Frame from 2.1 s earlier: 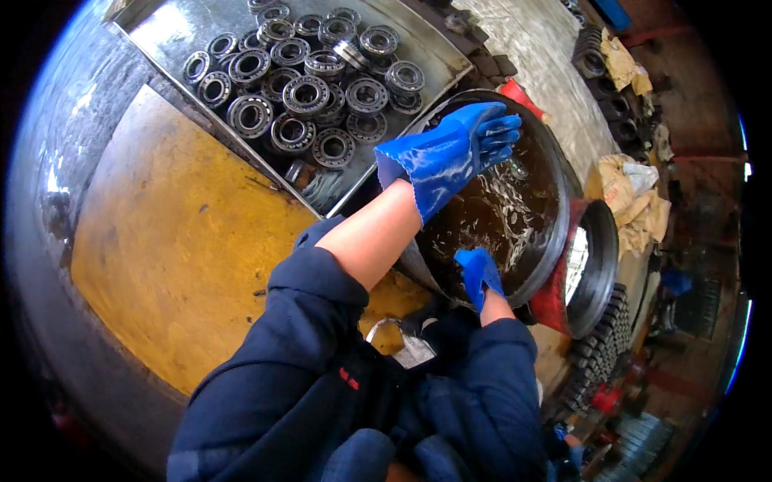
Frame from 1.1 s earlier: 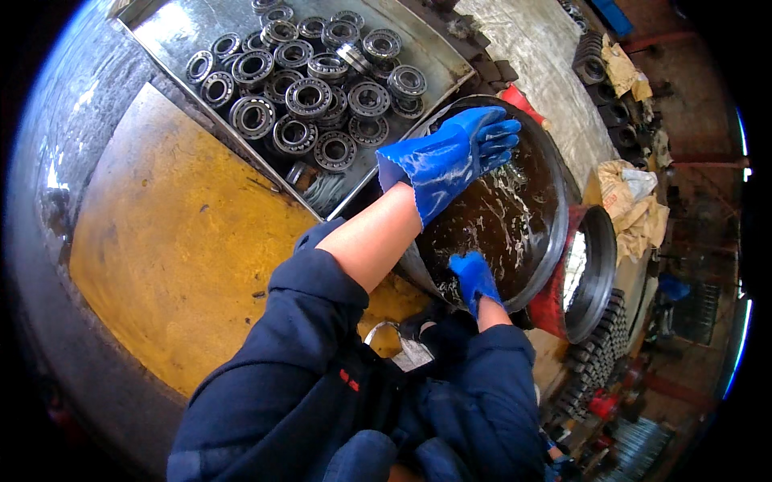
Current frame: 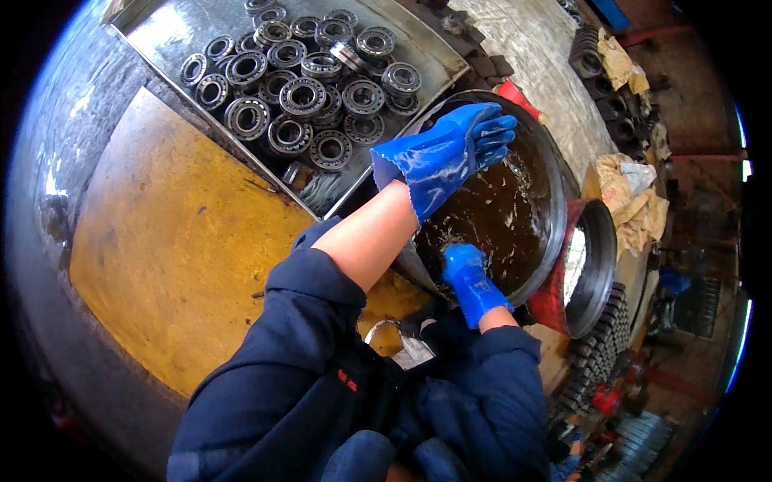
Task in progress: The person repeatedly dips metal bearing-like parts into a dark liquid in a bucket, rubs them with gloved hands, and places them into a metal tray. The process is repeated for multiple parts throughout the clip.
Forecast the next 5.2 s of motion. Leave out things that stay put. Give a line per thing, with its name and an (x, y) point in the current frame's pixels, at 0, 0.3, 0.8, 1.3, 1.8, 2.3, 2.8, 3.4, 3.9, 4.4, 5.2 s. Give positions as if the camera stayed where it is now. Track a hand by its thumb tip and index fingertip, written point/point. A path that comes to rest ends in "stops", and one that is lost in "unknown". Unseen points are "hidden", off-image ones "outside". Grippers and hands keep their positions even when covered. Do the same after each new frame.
steel roller bearing: (456, 249) hidden hidden hidden hidden hidden hidden (444, 234) (447, 237) (442, 237) (454, 245)
left hand: (486, 107)/(499, 111) (487, 110)/(499, 110) (491, 110)/(504, 111) (488, 107)/(503, 108) (490, 108)/(503, 108) (483, 102)/(499, 104) (479, 103)/(494, 105) (459, 97)/(478, 98) (470, 101)/(486, 103) stops
right hand: (447, 261)/(453, 251) (448, 257)/(451, 252) (449, 260)/(451, 255) (448, 254)/(453, 250) (453, 255)/(457, 255) (447, 254)/(453, 253) (447, 251)/(449, 250) (436, 250)/(439, 243) (437, 256)/(438, 246) (434, 253)/(440, 248) (442, 252)/(446, 246)

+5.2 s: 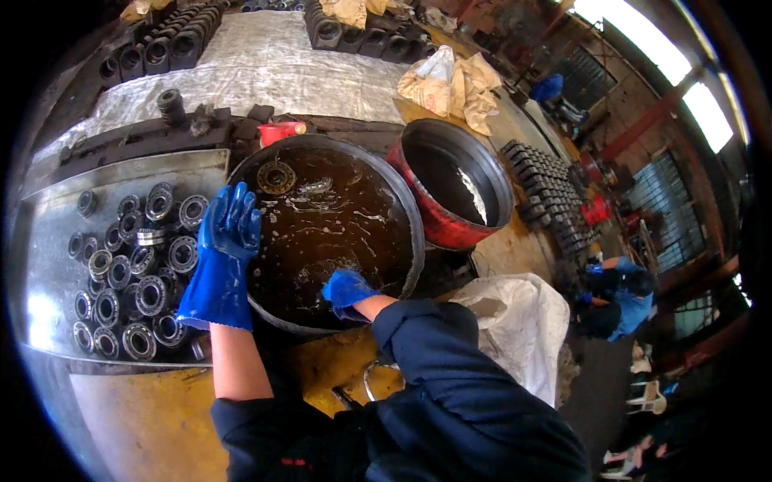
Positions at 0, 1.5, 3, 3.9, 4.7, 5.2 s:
steel roller bearing: (332, 282) (323, 278) (328, 247) (319, 272) stops
left hand: (216, 202)/(225, 188) (202, 206)/(213, 189) (270, 240)/(282, 236) (281, 245)/(307, 255) (289, 245)/(314, 245) (289, 245)/(307, 243)
right hand: (330, 295)/(329, 288) (319, 292)/(322, 288) (364, 252)/(354, 250) (367, 271)/(348, 261) (357, 252)/(339, 248) (356, 252)/(338, 248)

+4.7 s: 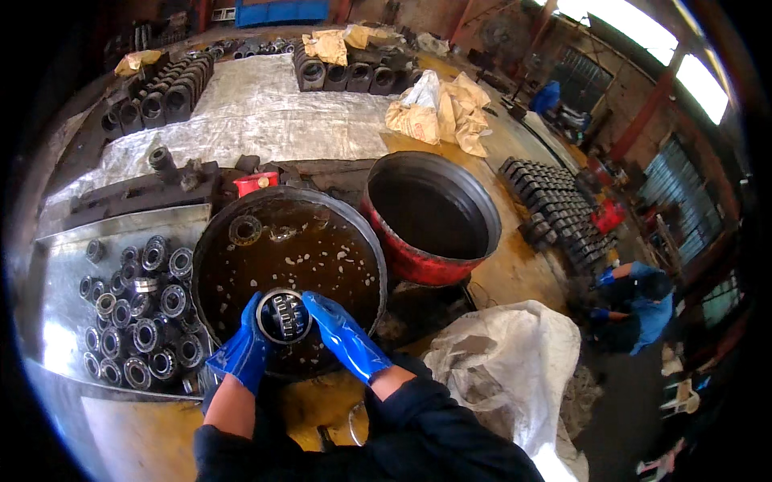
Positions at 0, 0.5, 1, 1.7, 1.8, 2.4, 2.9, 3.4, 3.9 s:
steel roller bearing: (283, 316) (280, 316) (283, 312) (288, 313) (279, 318) (279, 319) (283, 314) (283, 310) (315, 294)
left hand: (259, 293)/(282, 292) (249, 294)/(269, 292) (253, 294)/(270, 291) (265, 296)/(274, 291) (257, 298)/(269, 295) (268, 311)/(270, 300) (264, 309)/(266, 297) (270, 310)/(269, 298) (277, 291)/(289, 285)
right hand: (310, 300)/(298, 296) (308, 301)/(297, 296) (303, 291)/(300, 288) (308, 292)/(300, 290) (300, 295)/(293, 294) (296, 301)/(292, 302) (304, 288)/(292, 293) (310, 276)/(294, 282) (316, 297)/(298, 286)

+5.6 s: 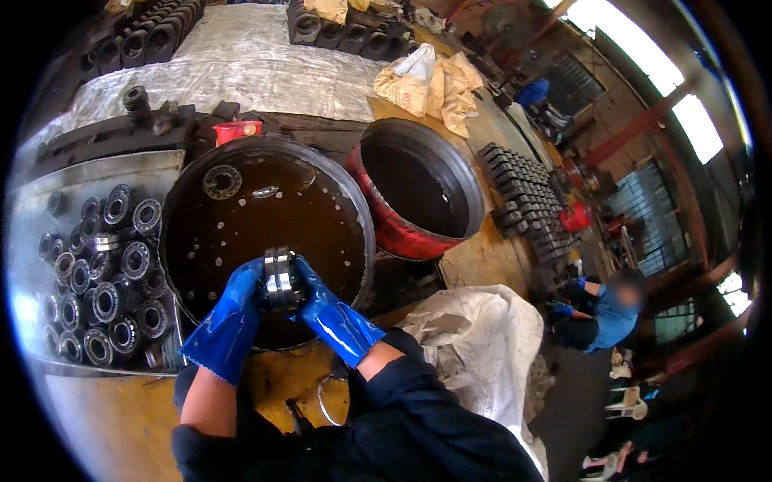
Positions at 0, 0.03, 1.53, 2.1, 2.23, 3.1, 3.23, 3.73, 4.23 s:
steel roller bearing: (281, 278) (281, 278) (282, 280) (281, 275) (294, 271) (56, 278) stops
left hand: (262, 262)/(277, 258) (261, 262)/(276, 258) (280, 279)/(280, 266) (266, 274)/(276, 260) (274, 273)/(286, 264) (116, 272)/(105, 246) (162, 260)/(155, 235) (164, 238)/(171, 221) (153, 237)/(169, 223)
right hand: (292, 257)/(276, 255) (292, 257)/(276, 256) (311, 253)/(293, 260) (296, 256)/(277, 260) (308, 248)/(288, 253) (285, 269)/(280, 262) (284, 275)/(285, 267) (264, 251)/(275, 226) (235, 169)/(228, 163)

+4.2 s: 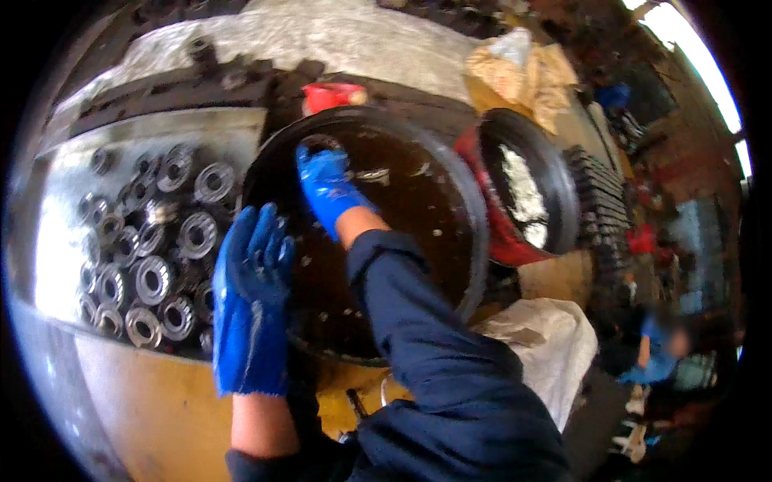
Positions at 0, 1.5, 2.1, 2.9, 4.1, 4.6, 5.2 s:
steel roller bearing: (321, 151) (390, 301) hidden hidden (392, 297) (386, 294) (395, 297)
left hand: (238, 230)/(259, 209) (232, 210)/(252, 193) (229, 212)/(251, 193) (237, 209)/(257, 190) (229, 214)/(251, 191) (224, 224)/(249, 197) (244, 199)/(259, 184)
right hand: (332, 140)/(325, 132) (364, 309)/(377, 298) (369, 315)/(381, 297) (369, 311)/(384, 288) (384, 310)/(383, 295) (396, 305)/(395, 294) (399, 309)/(396, 293)

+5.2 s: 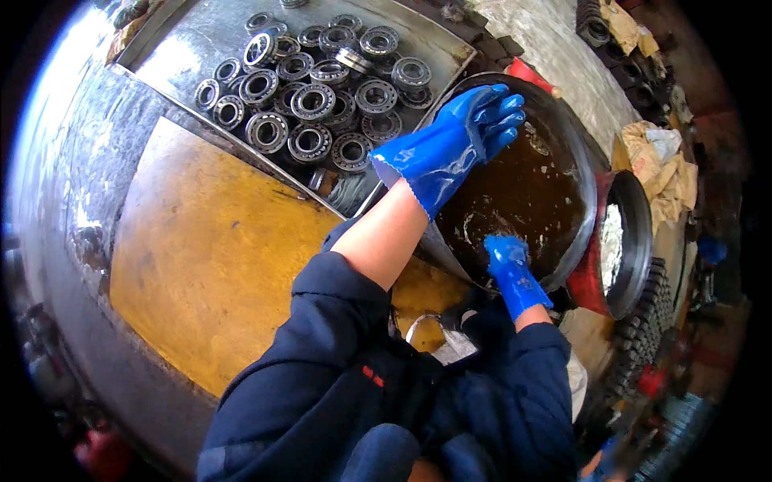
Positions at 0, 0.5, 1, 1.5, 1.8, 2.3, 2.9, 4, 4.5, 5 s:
left hand: (489, 88)/(502, 87) (477, 83)/(496, 80) (477, 86)/(493, 83) (476, 88)/(495, 85) (479, 86)/(497, 82) (479, 84)/(499, 81) (479, 85)/(497, 84) (477, 86)/(495, 84) (483, 88)/(497, 86) (470, 82)/(487, 82)
right hand: (489, 258)/(494, 245) (495, 255)/(498, 244) (488, 257)/(490, 245) (490, 251)/(495, 244) (492, 250)/(495, 243) (489, 247)/(498, 243) (484, 244)/(489, 241) (490, 250)/(491, 241) (484, 251)/(487, 242) (479, 249)/(484, 240)

